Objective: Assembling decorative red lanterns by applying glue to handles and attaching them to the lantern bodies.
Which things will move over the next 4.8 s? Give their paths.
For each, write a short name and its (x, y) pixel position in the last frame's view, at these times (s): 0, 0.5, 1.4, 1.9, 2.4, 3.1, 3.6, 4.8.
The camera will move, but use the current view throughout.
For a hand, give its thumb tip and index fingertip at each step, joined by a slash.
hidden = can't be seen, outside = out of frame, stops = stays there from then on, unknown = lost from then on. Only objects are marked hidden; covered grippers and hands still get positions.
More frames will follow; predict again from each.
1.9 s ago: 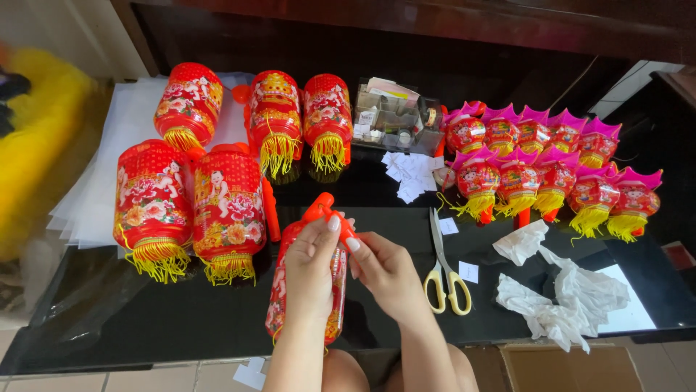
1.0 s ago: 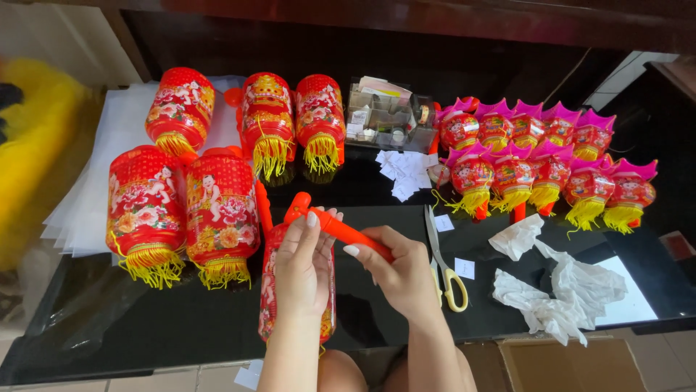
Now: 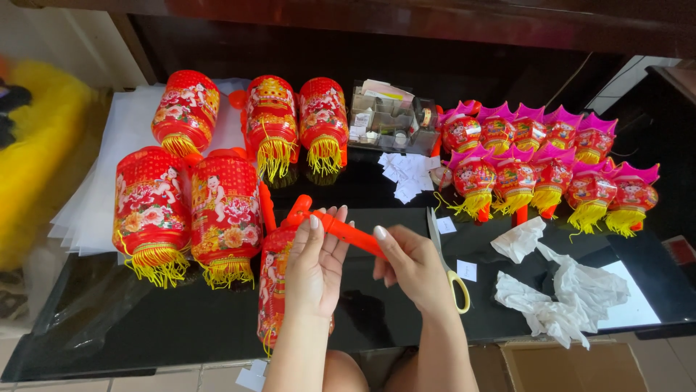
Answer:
red plastic lantern handle: (353, 236) (368, 232) (364, 235) (368, 234) (372, 232) (367, 274) (379, 313) (349, 270)
left hand: (314, 217)/(319, 208) (317, 219)/(323, 210) (310, 219)/(319, 210) (309, 220)/(317, 210) (303, 219)/(312, 210) (312, 232)/(331, 222) (320, 230)/(337, 227) (306, 231)/(333, 205)
right hand: (377, 230)/(369, 249) (374, 240)/(382, 228) (384, 231)/(374, 228) (372, 240)/(375, 226) (378, 241)/(382, 226) (354, 282)/(361, 263) (366, 324)/(375, 298) (335, 270)/(342, 274)

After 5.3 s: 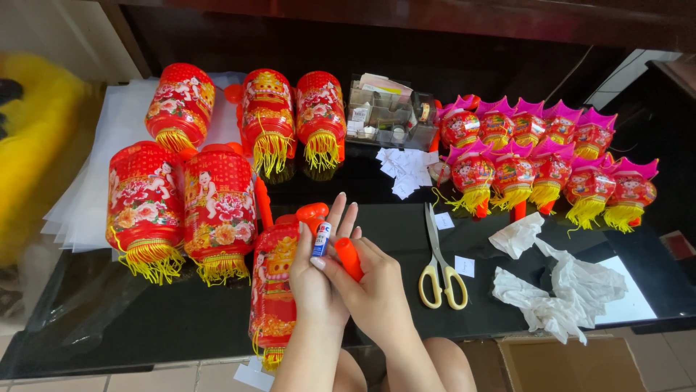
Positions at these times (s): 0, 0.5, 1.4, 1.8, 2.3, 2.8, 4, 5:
red plastic lantern handle: (350, 261) (365, 267) (476, 215) (470, 217) (481, 216) (385, 240) (364, 242) (362, 248)
blue and white battery: (321, 240) (339, 230) (437, 216) (459, 212) stops
blue and white battery: hidden (340, 273) hidden hidden (467, 240) stops
left hand: (303, 226)/(339, 202) (311, 222)/(346, 201) (319, 218)/(331, 223) (323, 218)/(333, 223) (327, 218)/(337, 216) (326, 220)/(336, 213) (311, 218)/(318, 208) (312, 219)/(318, 207)
right hand: (319, 260)/(327, 263) (331, 252)/(335, 262) (460, 222)/(467, 226) (460, 223)/(474, 224) (486, 198)/(476, 199) (390, 246)/(410, 235) (360, 265)/(388, 238) (360, 266)/(375, 247)

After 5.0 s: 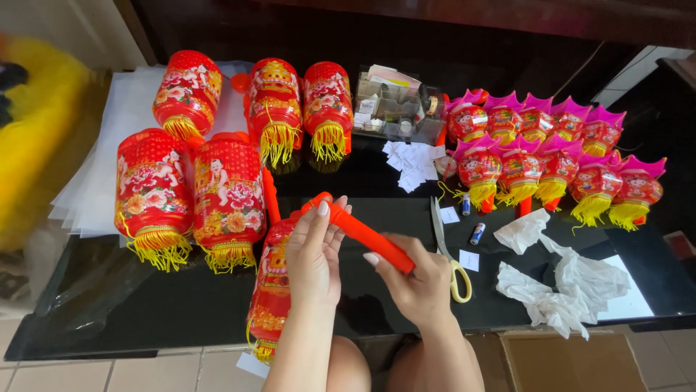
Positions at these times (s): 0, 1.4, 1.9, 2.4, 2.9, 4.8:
large red lantern with gold design: (276, 281) (276, 281) (276, 281) (311, 279) (321, 240) (299, 198)
red plastic lantern handle: (372, 240) (372, 236) (375, 238) (403, 210) (400, 204) (339, 202)
left hand: (324, 209)/(328, 198) (323, 209)/(328, 198) (331, 212)/(333, 201) (336, 315)/(279, 239) (338, 257)/(288, 223) outside/(448, 358)
right hand: (370, 257)/(386, 239) (377, 251)/(385, 237) (384, 246)/(383, 237) (425, 223)/(411, 218) (401, 236)/(403, 216) (436, 325)/(424, 285)

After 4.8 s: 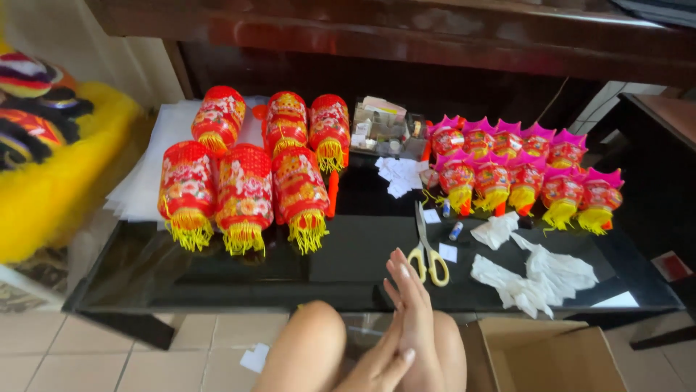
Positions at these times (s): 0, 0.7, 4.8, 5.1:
small crumpled white tissue: (495, 230) (495, 230) (522, 226) (535, 213)
large crumpled white tissues: (536, 278) (536, 278) (544, 257) (551, 245)
left hand: (411, 344)/(411, 298) (295, 335)/(294, 330) unknown
right hand: (402, 270)/(397, 250) (392, 304)/(406, 279) (521, 236)/(534, 229) (531, 215)/(556, 216)

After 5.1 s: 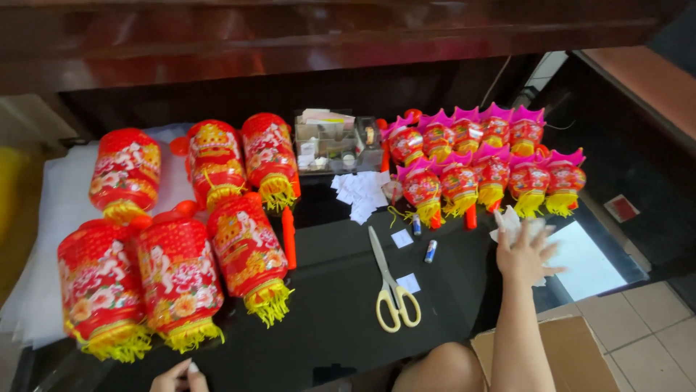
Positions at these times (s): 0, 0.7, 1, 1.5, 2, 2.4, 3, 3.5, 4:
scissors with cream handles: (391, 287) (391, 287) (391, 287) (391, 287) (391, 287) (399, 309) (460, 287) (443, 284) (442, 299)
small white paper square: (401, 238) (401, 238) (401, 238) (394, 225) (384, 213) stops
small white paper square: (408, 284) (403, 281) (402, 264) (395, 231) (383, 221) stops
right hand: (504, 226)/(528, 219) (402, 284)/(411, 270) (403, 266)/(414, 259) (377, 252)/(386, 233) (354, 278)/(378, 242) (390, 311)/(401, 296) (453, 272)/(467, 274) (418, 271)/(439, 262) (59, 366)/(33, 319)

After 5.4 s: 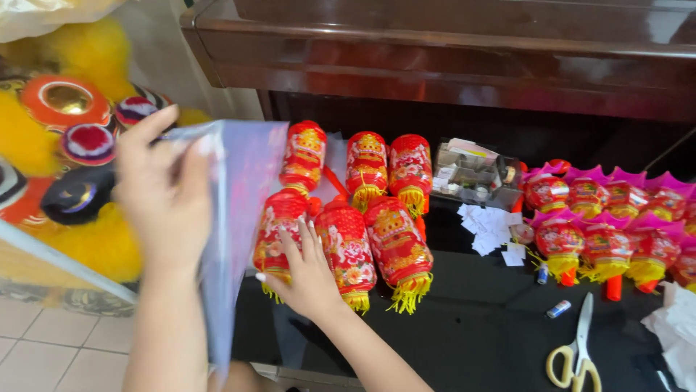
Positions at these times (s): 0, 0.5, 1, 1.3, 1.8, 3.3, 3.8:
large red lantern with gold design: (398, 242) (398, 242) (398, 242) (398, 242) (398, 242) (506, 332) hidden
red plastic lantern handle: (421, 229) (421, 229) (421, 229) (421, 229) (421, 229) (432, 302) hidden
clear plastic bag: (234, 218) (359, 335) outside (438, 358) (478, 339) (478, 312) (478, 312)
red floral lantern with yellow tassel: (303, 156) (273, 159) stops
right hand: (265, 278)/(283, 230) outside/(393, 365) outside (589, 314)/(594, 308) (420, 240)/(453, 210) outside unknown

